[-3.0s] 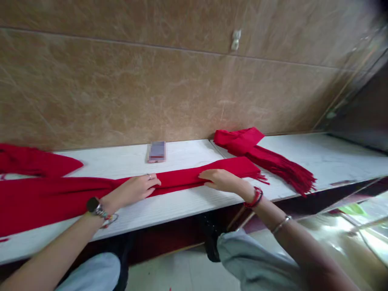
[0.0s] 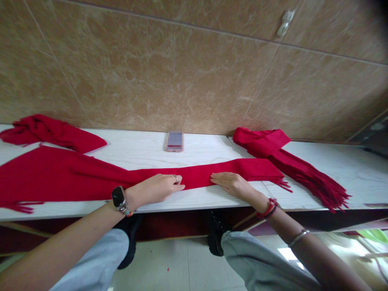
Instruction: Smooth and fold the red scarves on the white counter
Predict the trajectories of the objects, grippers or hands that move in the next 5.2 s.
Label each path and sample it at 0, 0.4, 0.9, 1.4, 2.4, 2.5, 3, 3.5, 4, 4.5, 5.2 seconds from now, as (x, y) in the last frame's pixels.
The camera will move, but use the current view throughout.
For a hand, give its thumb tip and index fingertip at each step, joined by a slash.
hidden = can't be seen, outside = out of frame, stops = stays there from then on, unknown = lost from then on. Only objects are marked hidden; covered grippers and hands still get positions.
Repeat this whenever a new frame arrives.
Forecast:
long red fringed scarf: (177, 175) (176, 176) (181, 177) (178, 178) (180, 178) (181, 179) (177, 179) (161, 183) (149, 184) stops
left hand: (173, 187)/(180, 189) (190, 197)/(196, 183) (187, 185)/(191, 174) (185, 187)/(186, 172) (184, 188)/(178, 171) (183, 188)/(179, 171) (185, 187)/(178, 170) (144, 188)/(148, 170) (109, 181)/(116, 177) (51, 189)/(67, 184) (98, 195)/(104, 200)
right hand: (219, 183)/(209, 182) (205, 193)/(196, 179) (209, 180)/(206, 166) (217, 178)/(211, 170) (229, 174)/(224, 167) (240, 171)/(235, 167) (216, 165)/(212, 157) (175, 181)/(171, 169) (158, 195)/(148, 184) (161, 194)/(148, 189) (161, 194)/(149, 191)

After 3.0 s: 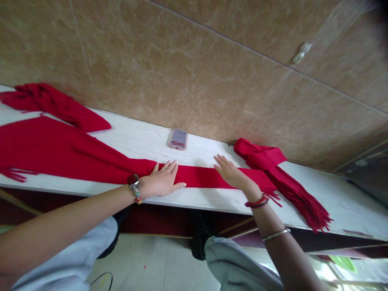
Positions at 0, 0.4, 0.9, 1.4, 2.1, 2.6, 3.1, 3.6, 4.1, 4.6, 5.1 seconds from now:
long red fringed scarf: (177, 175) (160, 176) (149, 175) (146, 175) (147, 176) (148, 176) (149, 176) (149, 176) (151, 176) (154, 176) (158, 176)
left hand: (184, 184)/(179, 166) (144, 178)/(149, 161) (109, 164)/(116, 161) (49, 160)/(66, 158) (98, 175)/(103, 181) (94, 179)/(102, 186) (96, 174)/(103, 182) (107, 181)/(111, 186) (138, 182)/(146, 168) (139, 175)/(145, 173) (143, 171)/(155, 170)
right hand: (216, 169)/(213, 161) (174, 176)/(171, 165) (156, 187)/(148, 174) (159, 187)/(148, 179) (160, 186)/(148, 181) (162, 187)/(147, 184) (161, 187)/(149, 183) (161, 188)/(148, 185) (157, 187)/(150, 174) (159, 183)/(156, 168) (167, 180)/(164, 167)

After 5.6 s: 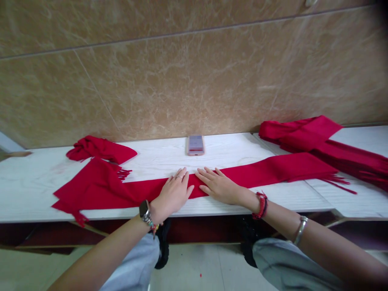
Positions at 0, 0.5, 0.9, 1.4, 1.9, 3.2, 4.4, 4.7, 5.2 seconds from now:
long red fringed scarf: (193, 185) (199, 184) (198, 185) (196, 186) (195, 187) (201, 184) (194, 183) stops
left hand: (189, 187)/(188, 175) (195, 193)/(193, 179) (183, 195)/(187, 194) (184, 195)/(184, 198) (183, 199)/(185, 202) (191, 192)/(192, 178) (224, 185)/(221, 170) (224, 184)/(222, 171) (226, 185)/(224, 173)
right hand: (200, 188)/(195, 175) (221, 184)/(214, 171) (213, 194)/(204, 189) (214, 192)/(206, 190) (217, 197)/(206, 195) (231, 182)/(224, 171) (239, 181)/(232, 169) (245, 179)/(238, 167) (242, 181)/(233, 169)

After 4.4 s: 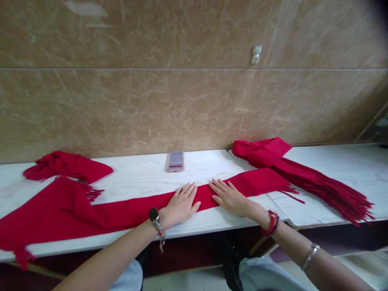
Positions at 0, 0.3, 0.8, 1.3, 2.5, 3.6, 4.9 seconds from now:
long red fringed scarf: (171, 202) (169, 205) (170, 204) (172, 202) (177, 202) (140, 215) (141, 215)
left hand: (199, 203)/(197, 187) (199, 202)/(199, 188) (201, 202)/(200, 190) (201, 203)/(200, 190) (179, 205)/(179, 189) (96, 196)/(99, 183) unknown
right hand: (215, 197)/(208, 185) (220, 195)/(213, 184) (217, 198)/(209, 186) (221, 195)/(215, 184) (199, 206)/(193, 194) (145, 224)/(141, 212) (132, 233)/(126, 218)

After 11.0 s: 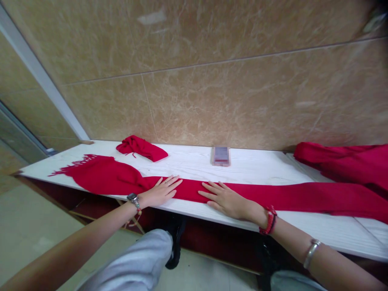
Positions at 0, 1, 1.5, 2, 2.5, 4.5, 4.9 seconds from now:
long red fringed scarf: (201, 192) (223, 191) (222, 191) (223, 190) (221, 190) (198, 195) (201, 191)
left hand: (174, 192)/(181, 183) (221, 191)/(219, 179) (237, 192)/(240, 182) (262, 199)/(261, 183) (282, 200)/(284, 189) (127, 165)/(121, 164) (123, 160)/(109, 163)
right hand: (206, 204)/(197, 193) (253, 196)/(246, 182) (265, 197)/(258, 183) (287, 192)/(285, 175) (310, 195)/(305, 179) (162, 195)/(157, 186) (163, 187)/(159, 182)

